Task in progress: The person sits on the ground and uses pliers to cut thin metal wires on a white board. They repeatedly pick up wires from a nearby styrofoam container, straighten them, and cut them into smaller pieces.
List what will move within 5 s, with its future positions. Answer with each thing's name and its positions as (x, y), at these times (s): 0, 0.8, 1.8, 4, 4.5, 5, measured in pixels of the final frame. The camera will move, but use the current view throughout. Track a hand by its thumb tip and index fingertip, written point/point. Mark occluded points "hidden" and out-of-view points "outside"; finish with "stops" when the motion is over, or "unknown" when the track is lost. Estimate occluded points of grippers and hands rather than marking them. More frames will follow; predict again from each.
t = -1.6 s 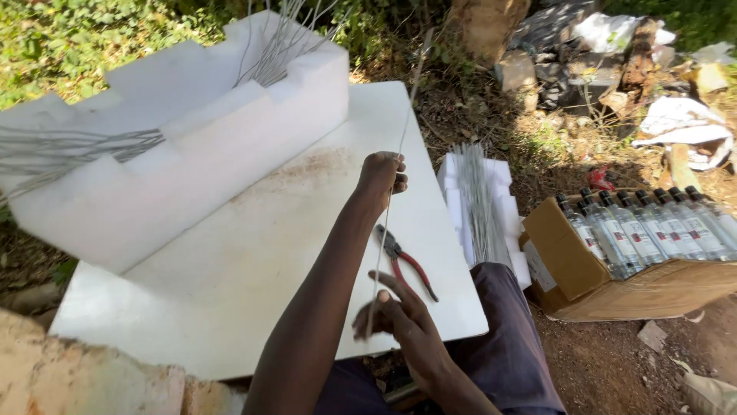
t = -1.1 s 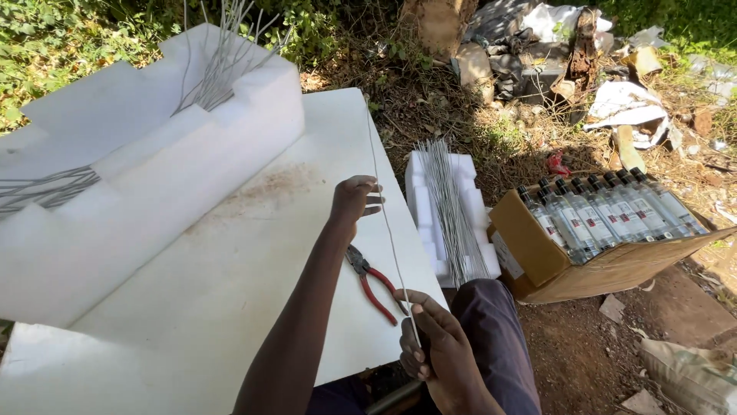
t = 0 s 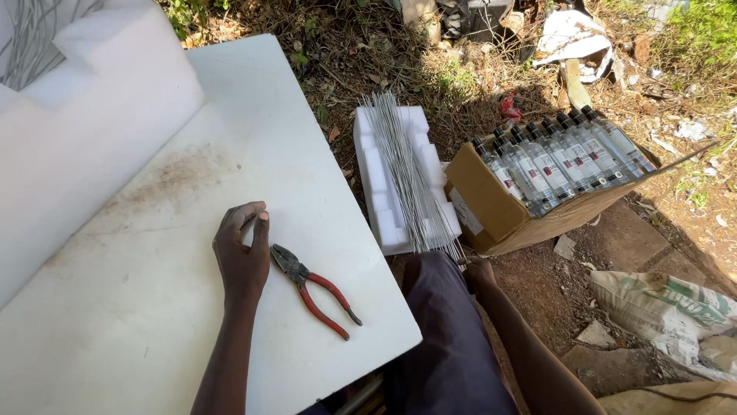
right hand: (467, 263)/(458, 263) (461, 245)/(457, 245) (363, 321)/(369, 272) (284, 334)/(277, 295) outside (209, 411)/outside

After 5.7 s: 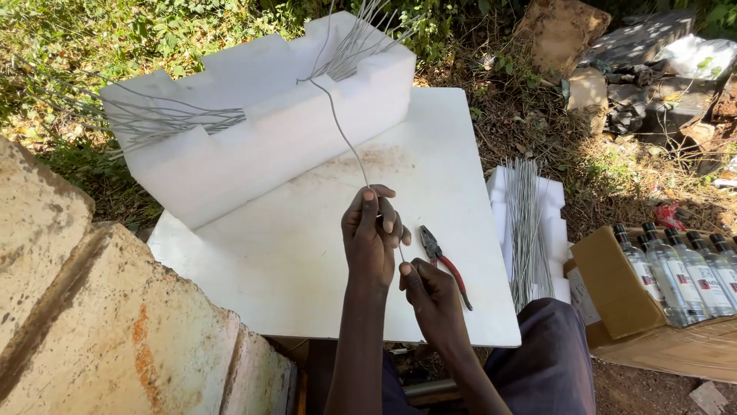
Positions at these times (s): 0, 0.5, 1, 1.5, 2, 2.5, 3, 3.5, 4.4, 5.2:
bent metal wire: (367, 187) (370, 201) (358, 204) (352, 207) (382, 229) (383, 222) (388, 222) (408, 224) (501, 220) (498, 232)
left hand: (370, 190)/(392, 200) (374, 204)/(398, 217) (323, 155)/(354, 163) (337, 173)/(370, 191) (299, 160)/(338, 154) (296, 130)/(321, 142) (287, 128)/(317, 134) (326, 132)/(346, 159) (309, 154)/(363, 149) (350, 143)/(385, 162)
right hand: (403, 263)/(408, 294) (404, 265)/(427, 295) (400, 257)/(408, 280) (389, 250)/(412, 281) (407, 250)/(435, 278) (422, 251)/(446, 279) (429, 254)/(456, 284) (444, 253)/(462, 279) (446, 195)/(432, 182) (455, 218)/(438, 206)

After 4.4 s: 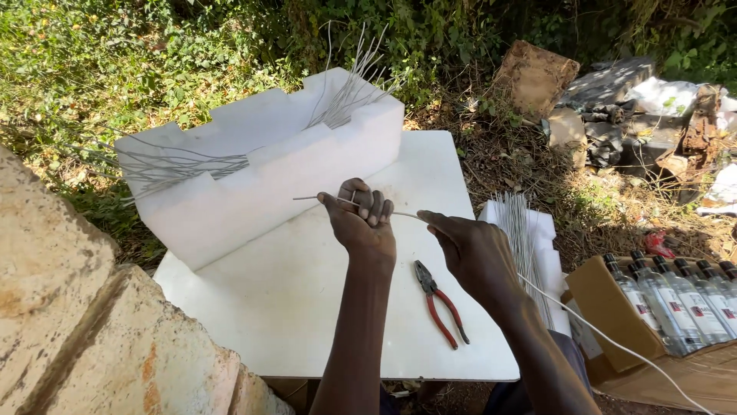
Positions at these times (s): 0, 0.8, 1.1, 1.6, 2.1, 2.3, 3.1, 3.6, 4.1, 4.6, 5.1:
bent metal wire: (489, 251) (488, 262) (510, 270) (515, 276) (510, 279) (510, 279) (499, 269) (484, 264) (483, 267) (469, 253) (463, 255)
left hand: (312, 194)/(361, 189) (350, 183)/(382, 200) (350, 189)/(387, 180) (342, 182)/(379, 192) (347, 188)/(377, 197) (352, 189)/(388, 193) (366, 182)/(397, 196) (428, 210)/(430, 205) (422, 209)/(439, 218) (404, 190)/(426, 206) (365, 161)/(382, 170)
right hand: (439, 229)/(425, 217) (447, 250)/(431, 240) (471, 251)/(457, 238) (475, 256)/(459, 245) (471, 265)/(454, 248) (475, 261)/(460, 248) (463, 255)/(452, 249) (453, 244)/(441, 238) (455, 245)/(445, 251) (437, 231)/(430, 249) (452, 247)/(442, 253)

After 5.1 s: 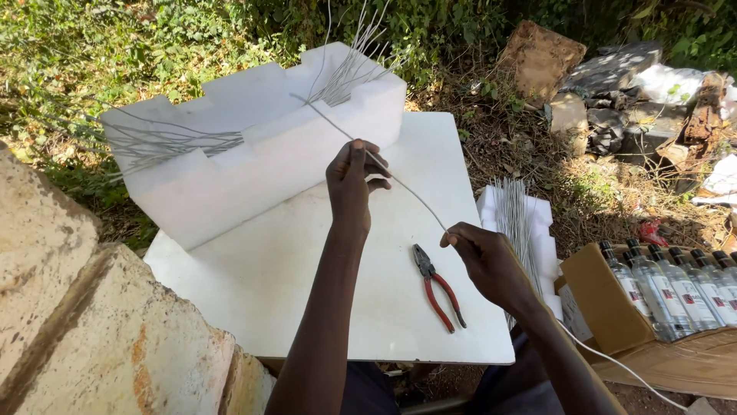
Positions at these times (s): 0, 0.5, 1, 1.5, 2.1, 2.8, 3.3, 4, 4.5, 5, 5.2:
bent metal wire: (463, 247) (464, 241) (443, 221) (420, 205) (426, 198) (420, 175) (410, 161) (397, 163) (407, 164) (419, 177) (420, 168)
left hand: (363, 146)/(381, 157) (435, 186)/(433, 184) (433, 185)/(434, 190) (387, 156)/(411, 180) (394, 146)/(419, 177) (435, 172)/(440, 163) (430, 171)/(438, 169) (403, 168)/(427, 196) (407, 162)/(421, 200) (425, 175)/(434, 186) (413, 179)/(428, 174)
right hand: (452, 237)/(441, 244) (455, 229)/(446, 232) (449, 226)/(440, 236) (440, 224)/(428, 241) (444, 219)/(434, 237) (449, 229)/(437, 236) (454, 234)/(444, 240) (433, 246)/(420, 258) (425, 248)/(413, 262) (403, 288)/(391, 302) (374, 298)/(371, 281)

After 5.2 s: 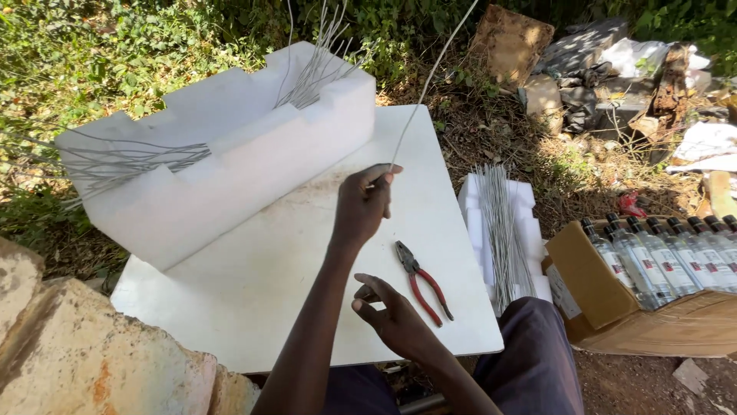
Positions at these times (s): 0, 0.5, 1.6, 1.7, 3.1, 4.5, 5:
bent metal wire: (393, 164) (337, 222) (281, 279) (279, 278) (278, 284) (260, 275) (277, 282)
red-handled pliers: (418, 278) (418, 278) (429, 289) (432, 289) (445, 236) (447, 240) (452, 244)
left hand: (387, 176)/(402, 169) (294, 228)/(304, 227) (387, 250)/(389, 247) (384, 249)/(385, 247) (372, 252)/(372, 259) stops
right hand: (359, 301)/(355, 283) (417, 285)/(429, 261) (421, 304)/(436, 281) (433, 301)/(439, 283) (451, 260)/(445, 228) (453, 267)/(453, 237) (454, 267)/(460, 242)

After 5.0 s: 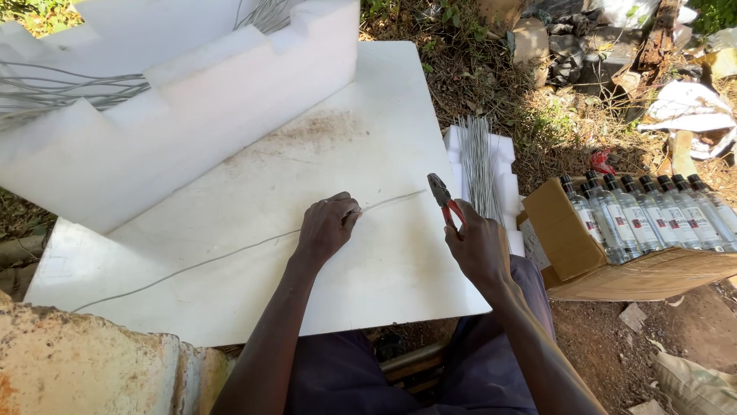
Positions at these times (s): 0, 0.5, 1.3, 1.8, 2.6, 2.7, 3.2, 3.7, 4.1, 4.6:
bent metal wire: (248, 247) (244, 246) (270, 243) (272, 247) (271, 257) (271, 254) (263, 242) (256, 242) (254, 243) (229, 242)
red-handled pliers: (447, 205) (426, 202) (427, 221) (432, 222) (394, 219) (401, 209) (440, 219) (415, 195) (448, 182) (447, 192)
left hand: (356, 213)/(353, 221) (356, 212)/(353, 222) (333, 217)/(339, 211) (311, 232)/(310, 229) (316, 233)/(318, 236) (316, 232)/(318, 235) (308, 224)/(311, 225) (308, 221)/(311, 224) (309, 224)/(309, 230) (313, 228)/(310, 233)
right hand: (447, 230)/(454, 202) (434, 233)/(433, 204) (433, 244)/(433, 219) (435, 246)/(437, 219) (405, 239)/(400, 207) (412, 238)/(408, 205) (440, 245)/(445, 214) (424, 225)/(420, 194) (446, 207)/(455, 182) (449, 221)/(455, 192)

